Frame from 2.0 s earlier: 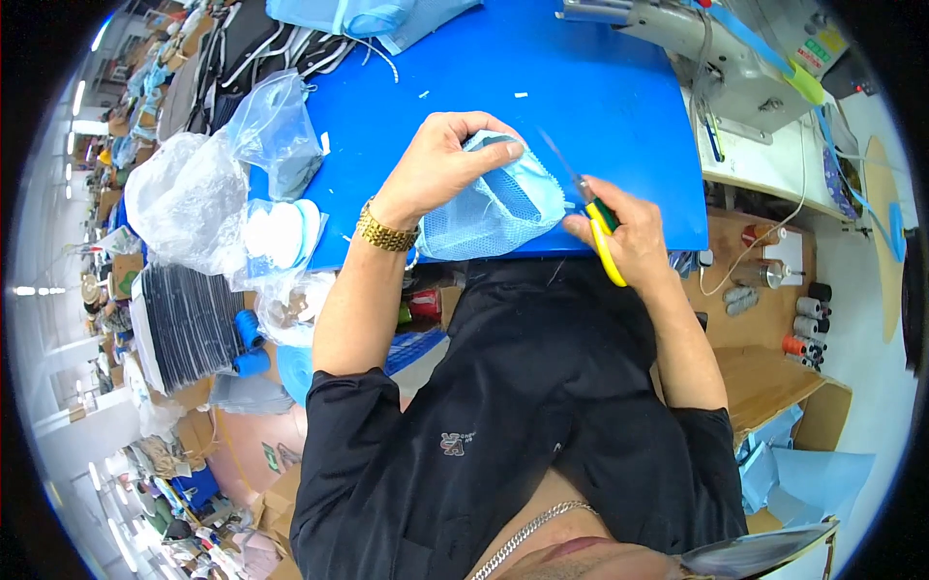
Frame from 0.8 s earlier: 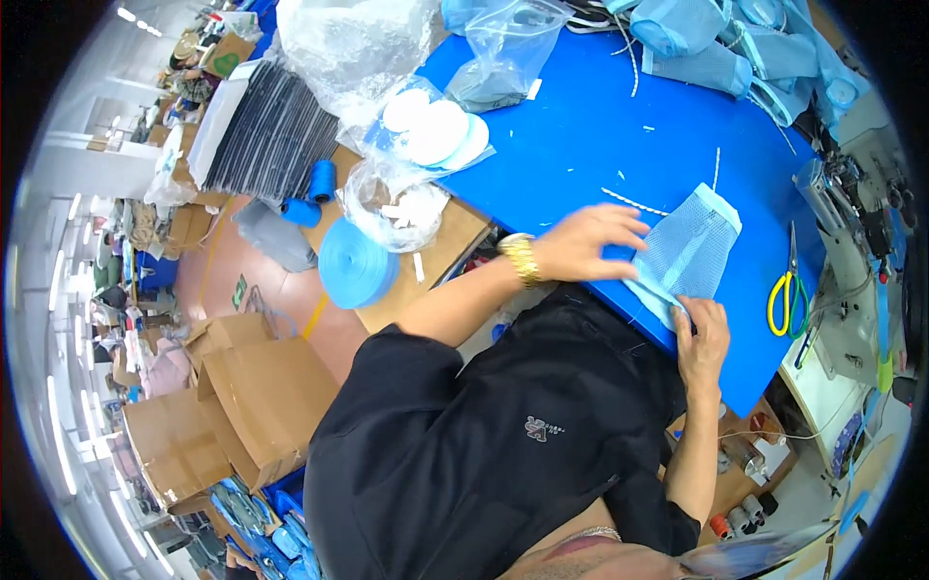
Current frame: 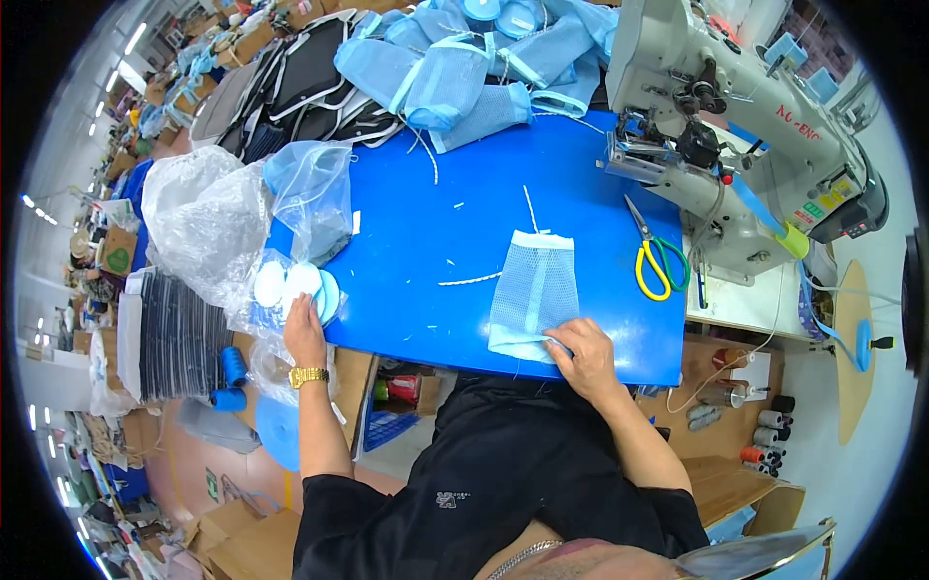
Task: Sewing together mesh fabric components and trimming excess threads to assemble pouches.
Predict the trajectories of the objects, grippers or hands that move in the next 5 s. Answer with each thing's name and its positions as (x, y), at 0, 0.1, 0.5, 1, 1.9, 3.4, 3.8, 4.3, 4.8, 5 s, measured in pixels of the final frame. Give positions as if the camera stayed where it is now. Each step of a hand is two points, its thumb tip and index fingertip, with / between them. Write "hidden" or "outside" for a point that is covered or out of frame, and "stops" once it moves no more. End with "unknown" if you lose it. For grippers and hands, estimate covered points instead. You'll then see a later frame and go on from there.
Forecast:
round light blue fabric piece: (303, 286) (303, 286) (302, 285) (301, 283) (295, 286) (417, 283) (505, 354) (521, 377) (526, 368) (527, 378)
left hand: (312, 305)/(305, 295) (311, 304)/(306, 296) (313, 300)/(309, 295) (314, 296)/(308, 295) (305, 301)/(301, 299) (405, 269)/(411, 260) (509, 349)/(509, 342) (520, 356)/(497, 364) (510, 361)/(509, 352) (519, 368)/(524, 357)
right hand: (551, 345)/(551, 334) (550, 345)/(550, 334) (551, 344)/(552, 333) (550, 344)/(551, 333) (549, 344)/(552, 333) (552, 342)/(555, 331) (531, 369)/(539, 334) (536, 366)/(538, 357) stops

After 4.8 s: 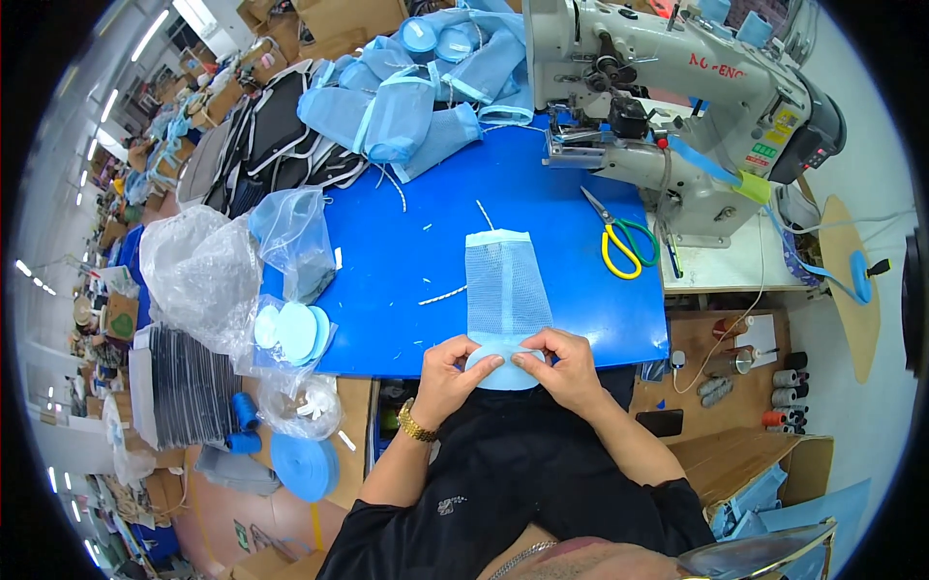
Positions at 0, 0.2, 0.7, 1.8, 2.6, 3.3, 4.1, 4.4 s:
light blue mesh pouch with drawstring: (505, 286) (505, 286) (505, 286) (505, 286) (505, 291) (487, 304) stops
round light blue fabric piece: (507, 364) (507, 373) (502, 363) (491, 399) (484, 393) (501, 370) stops
left hand: (491, 361)/(490, 353) (500, 365)/(502, 353) (477, 362)/(482, 359) (479, 387)/(483, 375) (471, 371)/(472, 368) (495, 351)/(489, 351) stops
right hand: (515, 359)/(522, 352) (515, 359)/(520, 352) (531, 361)/(526, 352) (513, 395)/(516, 386) (529, 353)/(523, 330) (529, 340)/(525, 342) (515, 360)/(526, 354) (517, 358)/(528, 353)

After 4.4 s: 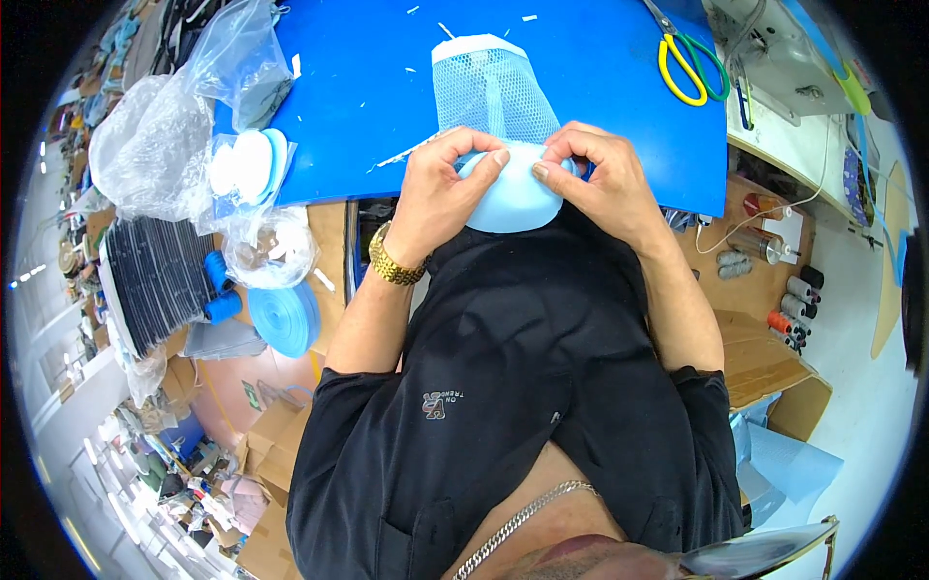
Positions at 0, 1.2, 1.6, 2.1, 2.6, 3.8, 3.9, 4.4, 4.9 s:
light blue mesh pouch with drawstring: (492, 99) (491, 96) (504, 95) (482, 83) (534, 88) outside outside outside outside
round light blue fabric piece: (514, 190) (509, 193) (510, 210) (475, 193) (483, 29) outside outside outside outside
left hand: (507, 162)/(497, 157) (510, 162)/(501, 139) (516, 169)/(514, 148) (451, 134)/(453, 123) outside outside outside outside outside
right hand: (538, 173)/(552, 167) (539, 168)/(550, 161) (530, 181)/(542, 170) (512, 161)/(526, 159) (529, 12)/(531, 25) outside outside outside outside

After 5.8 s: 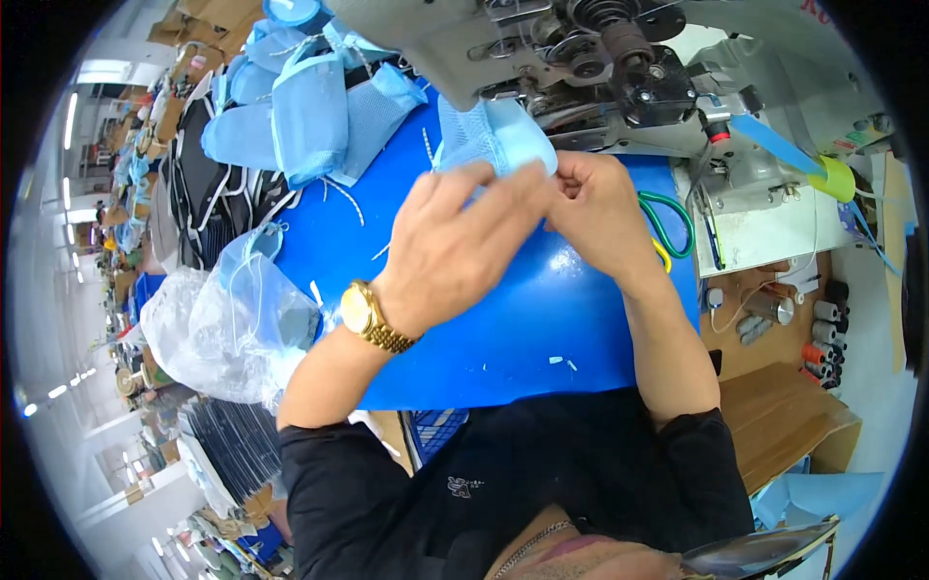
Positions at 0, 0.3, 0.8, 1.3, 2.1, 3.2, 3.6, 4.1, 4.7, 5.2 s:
light blue mesh pouch with drawstring: (472, 142) (474, 158) (510, 208) (503, 211) (512, 210) (497, 194) (501, 156) (509, 153) stops
round light blue fabric piece: (523, 141) (519, 162) (497, 132) (490, 147) (490, 128) (492, 121) (521, 62) (527, 55) stops
left hand: (494, 226)/(519, 212) (505, 251)/(519, 234) (480, 183)/(518, 160) (457, 177)/(473, 139) (491, 182)/(514, 145) (385, 266)/(366, 249) (316, 434)/(314, 432) (352, 421)/(349, 419) (341, 425)/(344, 422) (345, 422)/(345, 423)
right hand: (528, 191)/(545, 203) (520, 206)/(535, 202) (523, 211)/(524, 205) (523, 202)/(517, 190) (526, 202)/(515, 186) (567, 194)/(563, 172) (595, 141)/(589, 130) (602, 139)/(596, 128) stops

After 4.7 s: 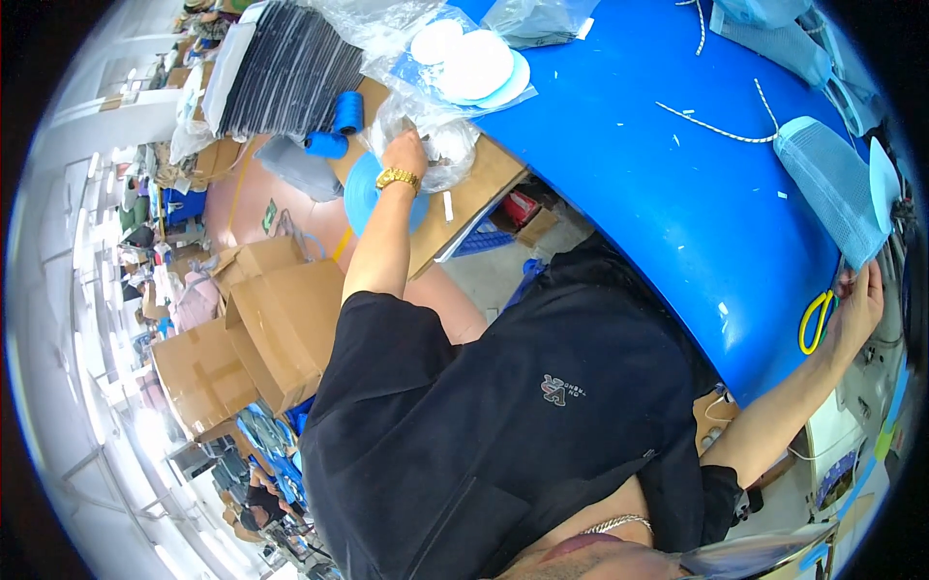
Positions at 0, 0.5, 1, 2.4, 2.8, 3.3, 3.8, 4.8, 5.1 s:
light blue mesh pouch with drawstring: (832, 186) (830, 187) (828, 193) (828, 193) (828, 193) (812, 193) stops
round light blue fabric piece: (883, 184) (884, 185) (875, 187) (875, 187) (875, 187) (860, 200) stops
small white label: hidden hidden (576, 160) (753, 280) (820, 249) (878, 215) stops
left hand: (413, 142)/(416, 143) (421, 143)/(416, 144) (564, 166)/(560, 167) (748, 280)/(737, 278) (876, 231)/(878, 222) (879, 206)/(869, 196) (876, 210)/(863, 200) stops
right hand: (859, 260)/(858, 251) (860, 261)/(860, 251) (841, 283)/(846, 266) (757, 285)/(751, 287) (877, 274)/(865, 267) (868, 222)/(855, 222) stops

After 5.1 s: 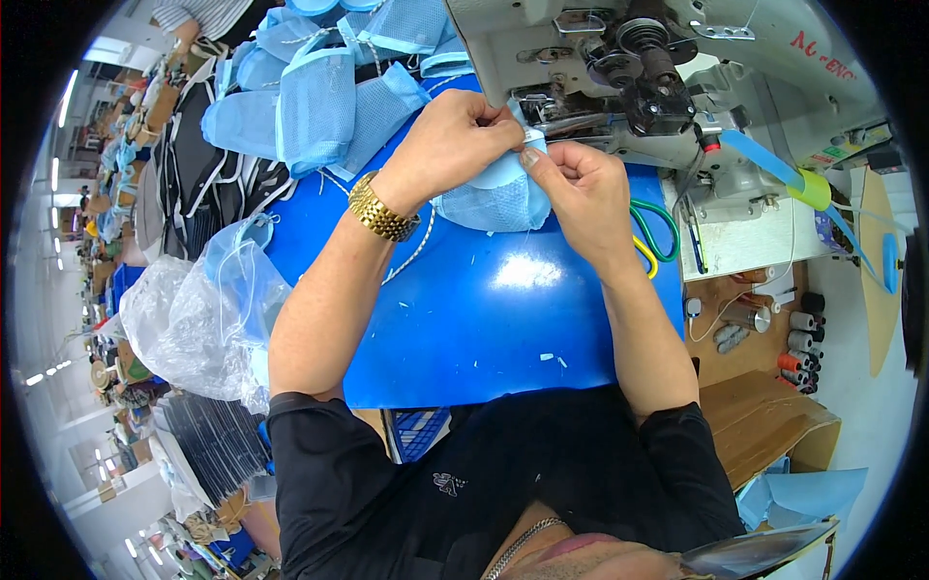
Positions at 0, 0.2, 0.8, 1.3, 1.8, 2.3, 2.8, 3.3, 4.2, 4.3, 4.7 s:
light blue mesh pouch with drawstring: (493, 202) (494, 202) (495, 203) (507, 193) (507, 189) (527, 187) (518, 188) (522, 178) stops
round light blue fabric piece: (501, 170) (501, 171) (501, 167) (486, 129) (475, 107) (471, 104) (471, 103) (470, 98) (504, 114) stops
small white label: (531, 135) (531, 136) (531, 133) (503, 131) (513, 127) hidden hidden hidden hidden (482, 111) (483, 115)
left hand: (518, 134)/(503, 144) (518, 134)/(504, 144) (521, 130)/(508, 142) (484, 159)/(474, 135) (495, 163)/(524, 138) (509, 160)/(532, 139) (507, 159)/(532, 140) (511, 160)/(527, 138) (501, 157)/(526, 134) (505, 164)/(531, 142) (514, 167)/(524, 149)
right hand: (527, 154)/(531, 172) (529, 154)/(533, 173) (531, 146)/(539, 171) (541, 164)/(552, 184) (535, 183)/(555, 198) (538, 173)/(557, 188) (539, 167)/(559, 179) (544, 167)/(559, 174) (545, 159)/(557, 171) stops

